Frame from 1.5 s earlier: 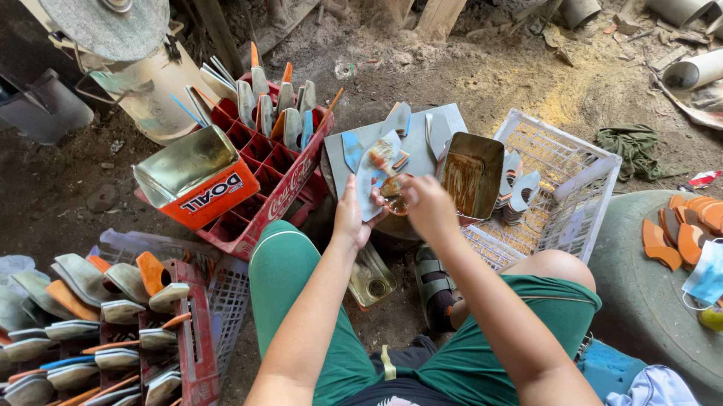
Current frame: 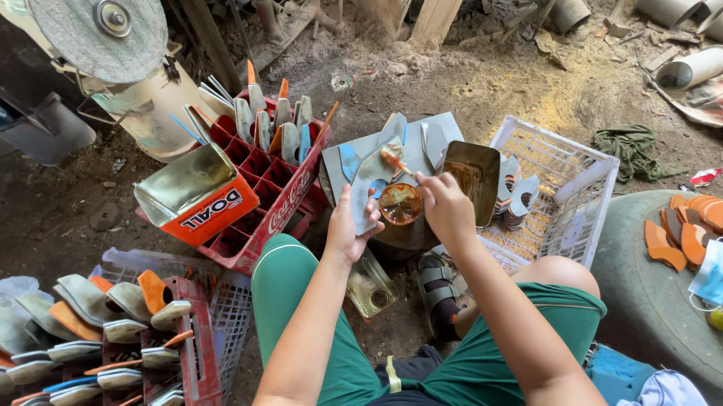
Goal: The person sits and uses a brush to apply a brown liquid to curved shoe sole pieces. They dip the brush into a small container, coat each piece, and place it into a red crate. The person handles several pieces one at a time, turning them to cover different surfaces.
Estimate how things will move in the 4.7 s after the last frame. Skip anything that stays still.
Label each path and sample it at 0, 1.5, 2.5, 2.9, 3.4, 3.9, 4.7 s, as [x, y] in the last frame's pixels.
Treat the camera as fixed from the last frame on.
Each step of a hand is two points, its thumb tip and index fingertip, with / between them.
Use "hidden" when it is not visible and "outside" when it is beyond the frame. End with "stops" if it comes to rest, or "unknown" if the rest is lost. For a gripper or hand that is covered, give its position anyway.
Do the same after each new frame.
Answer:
glue-coated toothbrush: [406, 168] [382, 177] [433, 170] [420, 178] [444, 156] [443, 145] [399, 194]
grey curved sole piece: [368, 178] [360, 176] [361, 165] [362, 169] [404, 189] [401, 189] [382, 178]
left hand: [346, 187]/[371, 193] [338, 183]/[364, 192] [342, 182]/[368, 179] [349, 187]/[372, 178] [366, 214]/[395, 170] [367, 218]/[375, 193] [358, 215]/[361, 193]
right hand: [421, 190]/[419, 180] [402, 194]/[397, 187] [426, 189]/[412, 197] [392, 200]/[390, 205] [432, 186]/[432, 189] [443, 163]/[441, 178] [421, 201]/[408, 195]

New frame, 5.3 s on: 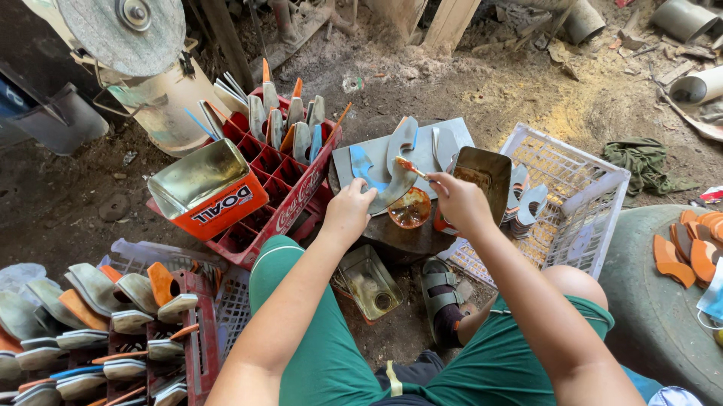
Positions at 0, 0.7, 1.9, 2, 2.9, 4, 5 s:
glue-coated toothbrush: [419, 173] [394, 193] [399, 180] [388, 192] [394, 184] [394, 186] [427, 171]
grey curved sole piece: [398, 183] [379, 172] [371, 191] stops
left hand: [366, 215]/[375, 192] [356, 210]/[359, 184] [355, 193]/[378, 194] [352, 191]/[377, 194] [358, 195]/[380, 194] [349, 192]/[375, 192] [350, 194]/[378, 195]
right hand: [433, 185]/[430, 177] [412, 206]/[407, 197] [408, 198]/[408, 191] [402, 205]/[399, 191] [404, 201]/[405, 188] [408, 207]/[405, 195] [429, 191]/[429, 177]

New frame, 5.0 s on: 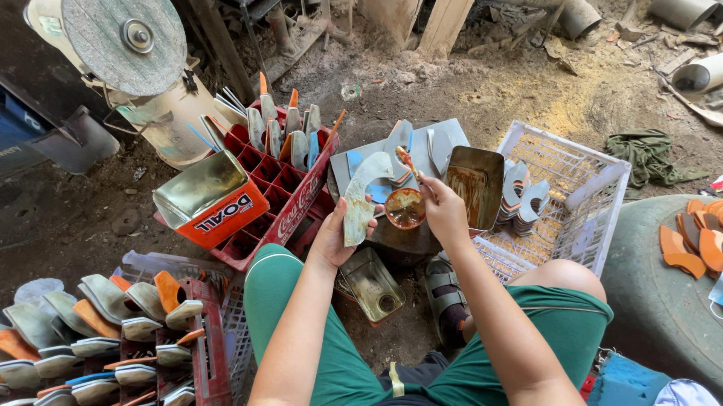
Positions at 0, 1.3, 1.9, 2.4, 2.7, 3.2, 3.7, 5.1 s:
glue-coated toothbrush: [416, 173] [405, 179] [378, 184] [364, 219] [379, 219] [375, 221] [381, 219] [342, 158]
grey curved sole piece: [360, 193] [357, 200] [341, 196] [340, 194] [337, 192] [335, 189] [336, 190] [186, 144]
left hand: [339, 198]/[368, 198] [331, 202]/[366, 205] [320, 197]/[353, 197] [324, 195]/[354, 195] [320, 195]/[351, 193] [319, 194]/[347, 187] [320, 196]/[348, 190] [199, 189]/[192, 156]
right hand: [419, 192]/[419, 179] [433, 192]/[419, 179] [399, 195]/[389, 180] [387, 228]/[371, 217] [398, 228]/[384, 215] [396, 230]/[389, 220] [402, 230]/[388, 224] [328, 184]/[351, 169]

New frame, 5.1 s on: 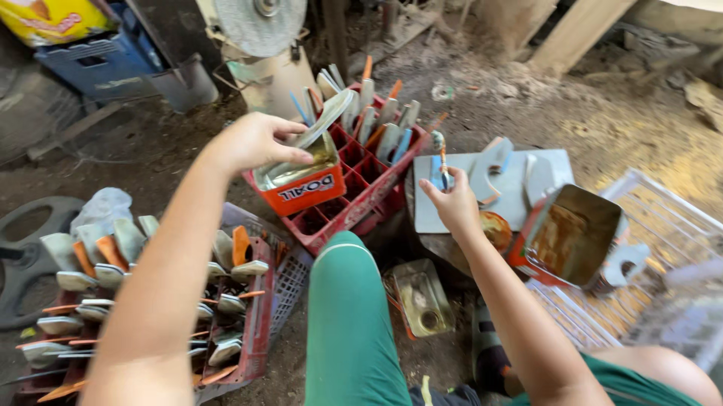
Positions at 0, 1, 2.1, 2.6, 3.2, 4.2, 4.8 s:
glue-coated toothbrush: [443, 161] [333, 143] [375, 158] [399, 161] [504, 179] [502, 229] [495, 242]
grey curved sole piece: [322, 121] [276, 116] [289, 136] [282, 130] stops
blue curved sole piece: [436, 171] [436, 171] [436, 171] [436, 171] [448, 190] [451, 181] [461, 202]
open orange DoAll tin: [299, 177] [285, 198] [286, 207] stops
left hand: [309, 163]/[308, 128] [256, 112]/[268, 99] [280, 146]/[276, 121] [290, 97]/[271, 76] [447, 171]/[456, 170] [450, 197]/[447, 205] [463, 224]/[462, 226]
right hand: [423, 185]/[447, 174] [321, 173]/[327, 176] [366, 173]/[359, 180] [392, 180]/[388, 183] [504, 204]/[513, 193] [513, 259]/[513, 251] [502, 261]/[504, 259]

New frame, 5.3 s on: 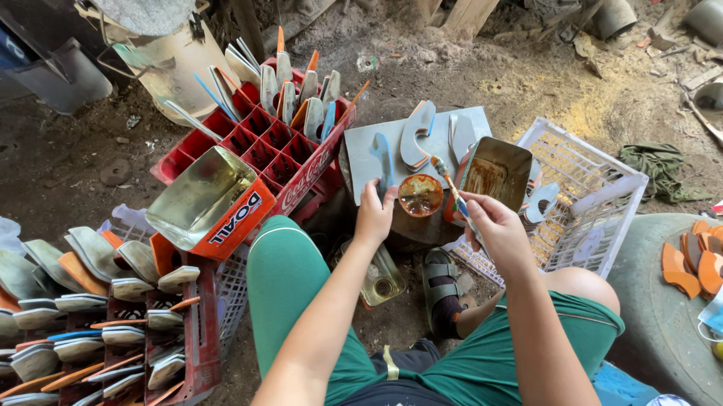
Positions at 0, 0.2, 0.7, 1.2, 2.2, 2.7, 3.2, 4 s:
glue-coated toothbrush: [451, 185] [453, 184] [418, 196] [415, 188] [432, 162] [441, 156] [454, 159] [441, 166]
blue curved sole piece: [385, 164] [398, 160] [401, 146] [400, 169] [412, 176] [411, 170] [420, 168] [416, 177]
left hand: [396, 187]/[380, 178] [393, 198]/[377, 174] [387, 189]/[377, 162] [385, 204]/[382, 178] [391, 208]/[391, 180] [392, 203]/[391, 176] [399, 199]/[397, 174] [399, 207]/[395, 183]
right hand: [469, 205]/[459, 196] [462, 210]/[458, 191] [435, 211]/[434, 198] [434, 203]/[430, 190] [446, 183]/[445, 170] [452, 182]/[454, 167] [457, 181]/[461, 168] [453, 182]/[453, 167]

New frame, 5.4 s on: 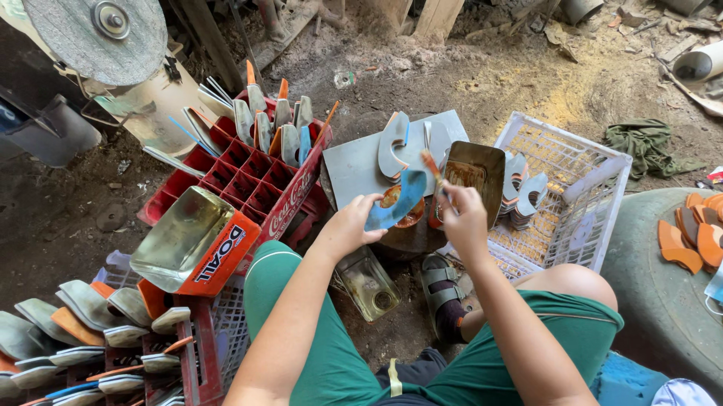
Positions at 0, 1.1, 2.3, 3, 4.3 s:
glue-coated toothbrush: [437, 175] [403, 205] [401, 194] [392, 200] [410, 204]
blue curved sole piece: [403, 202] [350, 171] [363, 196] [364, 199] [359, 191]
left hand: [382, 232]/[378, 197] [352, 195]/[342, 188] [355, 210]/[367, 211] [353, 216]/[362, 220] [355, 209]/[361, 213]
right hand: [442, 194]/[444, 182] [421, 222]/[422, 218] [409, 219]/[413, 205] [399, 220]/[401, 209] [429, 212]/[429, 210]

